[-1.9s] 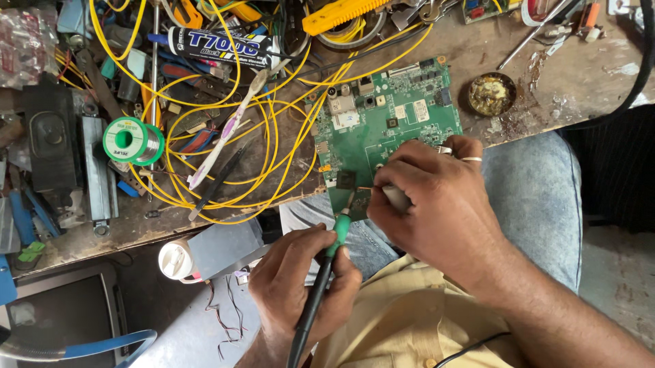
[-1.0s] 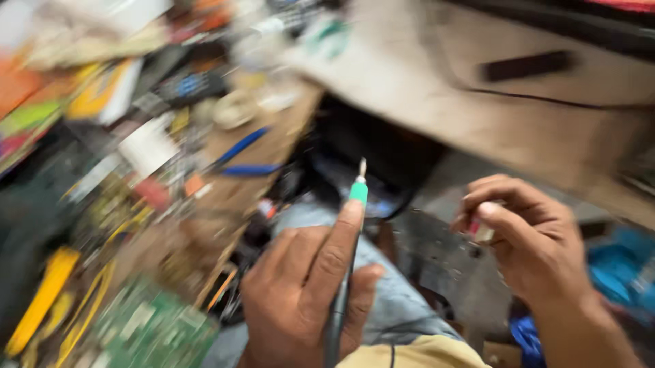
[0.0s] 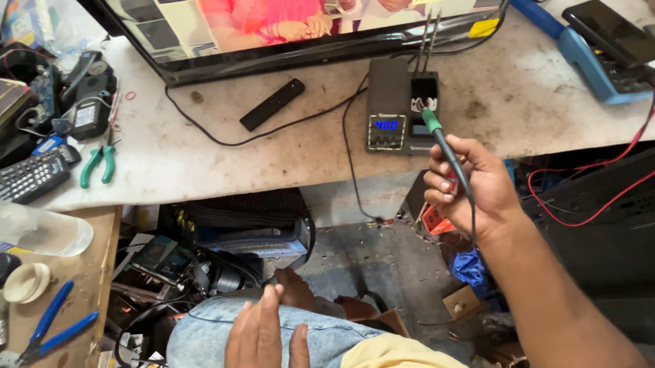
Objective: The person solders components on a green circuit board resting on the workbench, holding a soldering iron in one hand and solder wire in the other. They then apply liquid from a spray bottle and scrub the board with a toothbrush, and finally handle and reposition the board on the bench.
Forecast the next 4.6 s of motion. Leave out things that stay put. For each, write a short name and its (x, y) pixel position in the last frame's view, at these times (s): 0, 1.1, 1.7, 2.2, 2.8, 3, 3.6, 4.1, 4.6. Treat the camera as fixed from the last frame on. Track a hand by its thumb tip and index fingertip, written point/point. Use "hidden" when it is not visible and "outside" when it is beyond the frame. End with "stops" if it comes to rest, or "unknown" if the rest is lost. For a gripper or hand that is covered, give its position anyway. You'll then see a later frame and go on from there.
soldering iron with green collar: (446, 149) (444, 106) hidden hidden hidden hidden hidden hidden hidden
small white spool of copper wick: (451, 185) (520, 149) (138, 362) outside hidden hidden hidden hidden hidden
clear spray bottle: (41, 231) (41, 231) (41, 231) (41, 231) (41, 231) (41, 231) (41, 231) (63, 202) outside
left hand: (302, 322)/(268, 289) (293, 359)/(256, 335) outside outside outside outside outside outside outside
right hand: (454, 138)/(442, 156) (556, 113)/(525, 123) outside/(124, 344) outside outside outside (90, 227)/(93, 234) (32, 222)/(41, 168) outside

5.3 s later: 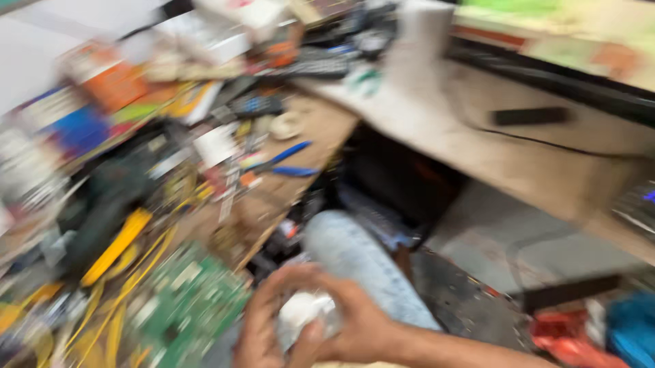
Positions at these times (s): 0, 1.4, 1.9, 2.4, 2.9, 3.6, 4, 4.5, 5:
clear spray bottle: (307, 319) (265, 314) (269, 345) outside outside (280, 320) (292, 320) (302, 331) (288, 347)
pink and white toothbrush: hidden (121, 348) (198, 363) outside outside outside (257, 344) (245, 353) (225, 359)
left hand: (310, 319)/(299, 284) (193, 333)/(149, 324) (262, 351)/(247, 316) (277, 365)/(267, 359) (282, 343)/(263, 344) outside/(258, 343) (276, 341)/(284, 307) (286, 336)/(278, 313) (279, 354)/(269, 335)
right hand: (309, 343)/(301, 285) (250, 348)/(253, 295) outside/(246, 332) outside/(257, 355) outside (286, 350)/(258, 294) (296, 344)/(276, 293) (304, 351)/(296, 275) outside/(267, 311)

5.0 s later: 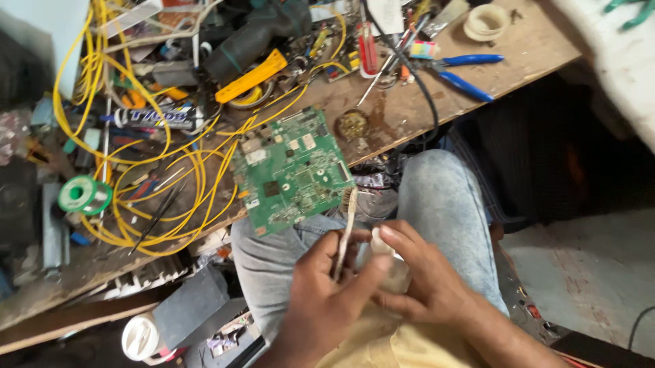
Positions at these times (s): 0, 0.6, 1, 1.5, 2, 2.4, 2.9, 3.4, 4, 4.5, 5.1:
clear spray bottle: (389, 268) (300, 226) (283, 216) (281, 213) (264, 208) (473, 116) (526, 24) (535, 33) (429, 43) stops
pink and white toothbrush: (342, 248) (241, 224) (250, 224) (254, 224) (251, 225) (245, 224) (255, 227) (256, 223) (268, 217) (277, 225) (274, 209)
left hand: (374, 267)/(365, 243) (235, 237)/(236, 229) (246, 235)/(244, 226) (254, 239)/(248, 228) (249, 237)/(242, 224) (245, 243)/(237, 223) (254, 249)/(244, 219) (257, 247)/(248, 212) (276, 255)/(263, 217) (286, 263)/(271, 218) (285, 262)/(273, 218)
right hand: (374, 296)/(384, 222) (323, 232)/(272, 167) (319, 224)/(266, 164) (319, 222)/(262, 166) (309, 216)/(263, 148) (482, 105)/(529, 29) (529, 19)/outside outside/(562, 11) (286, 206)/(278, 187) (283, 200)/(282, 193) (283, 199)/(281, 192)

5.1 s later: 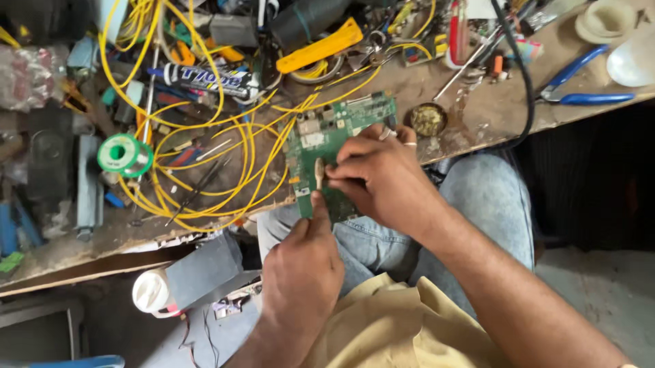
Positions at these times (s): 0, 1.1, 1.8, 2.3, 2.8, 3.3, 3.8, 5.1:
pink and white toothbrush: (318, 194) (326, 209) (326, 209) (322, 206) (313, 204) (323, 194) (326, 195) (320, 178)
small square chip: (332, 177) (335, 175) (335, 173) (336, 172) (332, 169) (336, 170) (338, 164) (339, 161)
left hand: (323, 253)/(316, 204) (333, 253)/(320, 201) (337, 257)/(322, 198) (328, 256)/(319, 203) (325, 243)/(308, 202) (339, 249)/(317, 198) (341, 252)/(320, 200) (332, 224)/(311, 170)
right hand: (335, 188)/(333, 180) (338, 184)/(336, 174) (337, 184)/(333, 173) (336, 183)/(334, 172) (343, 180)/(334, 162) (336, 180)/(336, 172) (337, 174)/(337, 168) (338, 173)/(338, 163)

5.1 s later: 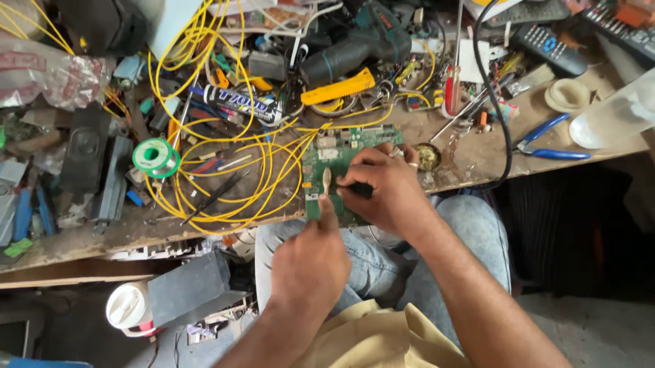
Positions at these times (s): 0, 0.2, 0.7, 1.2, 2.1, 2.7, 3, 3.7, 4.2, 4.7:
pink and white toothbrush: (325, 200) (321, 214) (328, 206) (332, 213) (333, 216) (332, 218) (279, 185) (253, 179) stops
left hand: (332, 244)/(317, 193) (331, 256)/(316, 209) (336, 250)/(321, 207) (345, 257)/(326, 207) (338, 257)/(325, 208) (340, 262)/(328, 208) (287, 214)/(274, 185) (299, 197)/(292, 173) (316, 208)/(312, 181) (315, 204)/(312, 173)
right hand: (342, 198)/(343, 189) (339, 199)/(349, 190) (345, 197)/(344, 184) (343, 198)/(344, 188) (345, 197)/(344, 188) (344, 197)/(345, 190) (347, 199)/(344, 184) (340, 194)/(344, 179) (339, 195)/(342, 179) (407, 198)/(406, 180)

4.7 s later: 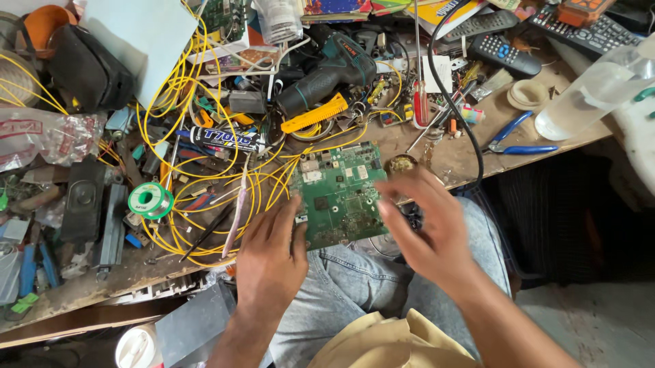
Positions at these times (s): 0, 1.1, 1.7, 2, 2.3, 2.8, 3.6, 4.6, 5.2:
small square chip: (320, 203) (377, 254) (385, 276) (382, 278) (380, 281) (377, 288) (388, 298) (385, 291) (384, 289)
left hand: (302, 226)/(296, 197) (374, 265)/(369, 235) (386, 289)/(349, 242) (380, 289)/(341, 245) (381, 291)/(338, 247) (382, 295)/(329, 253) (389, 298)/(333, 264) (381, 302)/(316, 250) (401, 305)/(371, 285)
right hand: (385, 211)/(382, 194) (411, 260)/(389, 247) (401, 272)/(384, 260) (401, 273)/(384, 262) (402, 273)/(380, 264) (406, 281)/(386, 250) (415, 276)/(399, 255) (396, 311)/(402, 268) (393, 306)/(402, 275)

